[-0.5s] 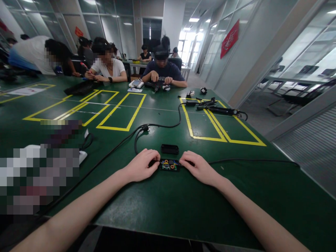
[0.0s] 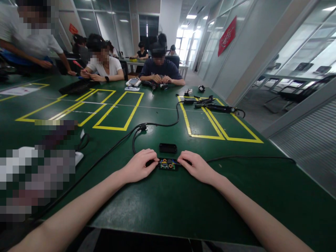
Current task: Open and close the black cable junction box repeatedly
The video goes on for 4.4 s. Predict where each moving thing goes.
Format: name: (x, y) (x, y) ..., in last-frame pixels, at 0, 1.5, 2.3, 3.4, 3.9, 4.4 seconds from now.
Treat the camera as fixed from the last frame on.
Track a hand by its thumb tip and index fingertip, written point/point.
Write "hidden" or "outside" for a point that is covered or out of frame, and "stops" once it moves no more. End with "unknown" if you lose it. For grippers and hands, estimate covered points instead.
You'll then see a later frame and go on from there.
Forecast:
black junction box lid: (168, 148) (168, 156) (170, 165) stops
left hand: (157, 162)/(155, 166) (163, 172)/(168, 162) (164, 171)/(169, 165) (163, 170)/(166, 160) (163, 170)/(165, 161) (162, 171)/(163, 164)
right hand: (177, 159)/(180, 167) (177, 159)/(170, 157) (173, 171)/(168, 166) (170, 170)/(166, 162) stops

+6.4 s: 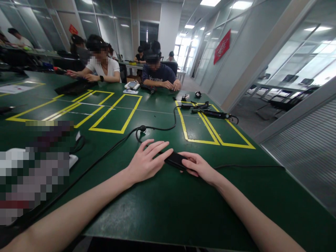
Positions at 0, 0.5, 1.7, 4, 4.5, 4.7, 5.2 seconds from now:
black junction box lid: (176, 160) (233, 128) hidden (225, 142) (174, 150) (168, 159) (167, 155)
black junction box base: (175, 165) (233, 131) hidden (219, 145) (175, 165) (169, 177) (166, 174)
circuit board with black power cable: (176, 162) (233, 130) hidden (225, 144) (176, 159) (168, 170) (169, 169)
left hand: (161, 160)/(172, 152) (161, 160)/(165, 156) (160, 163)/(164, 159) (160, 163)/(162, 163) (165, 169)/(170, 158) (169, 179)/(171, 163) (167, 187)/(172, 159)
right hand: (181, 160)/(174, 159) (233, 129)/(228, 130) unknown

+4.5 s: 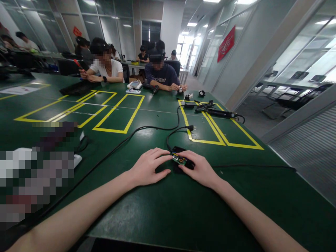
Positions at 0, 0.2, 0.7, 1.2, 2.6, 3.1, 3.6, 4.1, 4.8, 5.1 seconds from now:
black junction box lid: (179, 150) (173, 160) (170, 151) stops
black junction box base: (180, 166) (173, 179) (170, 175) stops
circuit board with black power cable: (180, 160) (172, 171) (173, 170) (172, 170) (170, 164) (170, 161) (170, 163) (170, 159) (169, 162) (170, 166)
left hand: (169, 170)/(174, 159) (173, 180)/(175, 163) (172, 188)/(176, 159) (166, 175)/(171, 166) (167, 167)/(170, 157) (165, 163)/(168, 159) (158, 161)/(161, 158) (159, 155)/(156, 159) (159, 158)/(156, 160) (159, 157)/(153, 165)
right hand: (181, 165)/(175, 157) (174, 175)/(168, 169) (176, 175)/(169, 167) (176, 177)/(172, 166) (178, 169)/(169, 161) (175, 165)/(169, 158) (183, 165)/(181, 164) (183, 158)/(187, 167) (181, 163)/(185, 169) (183, 162)/(190, 174)

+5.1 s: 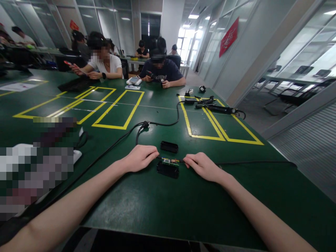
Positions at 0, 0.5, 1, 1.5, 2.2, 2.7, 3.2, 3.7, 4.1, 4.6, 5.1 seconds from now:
black junction box base: (168, 170) (168, 170) (170, 162) (171, 163) (170, 161) (171, 161) (171, 162) (170, 163) (171, 162) stops
left hand: (158, 153)/(152, 160) (158, 154)/(156, 157) (159, 157)/(159, 158) (159, 158)/(161, 159) (160, 157)/(160, 160) (161, 156)/(165, 155) (161, 157)/(164, 157) (165, 165)/(163, 159) (165, 163)/(171, 157) (164, 165)/(172, 157) (162, 165)/(167, 144)
right hand: (182, 157)/(189, 169) (181, 159)/(183, 165) (180, 159)/(181, 162) (181, 158)/(180, 164) (181, 158)/(181, 160) (183, 155)/(180, 160) (179, 159)/(180, 164) (181, 159)/(176, 158) (177, 154)/(173, 153) (179, 155)/(177, 145) (180, 154)/(175, 147)

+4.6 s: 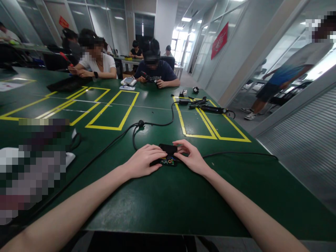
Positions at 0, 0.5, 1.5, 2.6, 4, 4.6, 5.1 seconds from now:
black junction box lid: (169, 149) (168, 150) (169, 160) (167, 160) (168, 160) (163, 158) (186, 140)
black junction box base: (167, 164) (167, 164) (169, 165) (167, 164) (168, 165) (164, 163) (185, 144)
circuit board with black power cable: (167, 161) (167, 161) (169, 162) (167, 162) (168, 162) (164, 160) (186, 142)
left hand: (160, 164)/(167, 156) (158, 164)/(162, 143) (161, 166)/(163, 161) (165, 166)/(165, 157) (165, 165)/(165, 159) (165, 162)/(163, 155) (161, 157)/(167, 142)
right hand: (174, 154)/(172, 145) (176, 154)/(171, 147) (172, 167)/(172, 161) (167, 166)/(166, 159) (170, 167)/(166, 157) (169, 167)/(161, 156) (184, 145)/(183, 136)

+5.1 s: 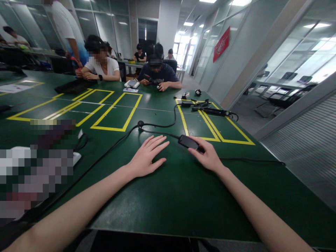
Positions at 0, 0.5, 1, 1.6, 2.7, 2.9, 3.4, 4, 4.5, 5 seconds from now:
black junction box lid: (188, 142) (227, 131) (228, 138) (228, 139) (225, 138) (225, 136) (221, 138) (162, 165) (165, 161) (165, 161)
black junction box base: (188, 146) (226, 134) (226, 141) (227, 143) (223, 141) (222, 139) (218, 140) (160, 179) (163, 184) (163, 184)
circuit board with black power cable: (188, 143) (227, 133) (229, 140) (231, 141) (229, 140) (230, 138) (226, 140) (160, 174) stops
left hand: (164, 158)/(170, 143) (164, 164)/(171, 157) (164, 164)/(170, 158) (164, 165)/(168, 161) (163, 165)/(167, 163) (163, 165)/(167, 163) (164, 165)/(167, 163) (167, 182)/(159, 172) (161, 181)/(161, 171) (161, 184)/(166, 164)
right hand: (187, 147)/(186, 138) (227, 130)/(228, 131) (232, 136)/(232, 138) (235, 135)/(239, 136) (222, 141)/(225, 138) (226, 139)/(228, 136) (220, 141)/(224, 139) (163, 181)/(157, 173) (181, 175)/(179, 177) (177, 172)/(176, 176)

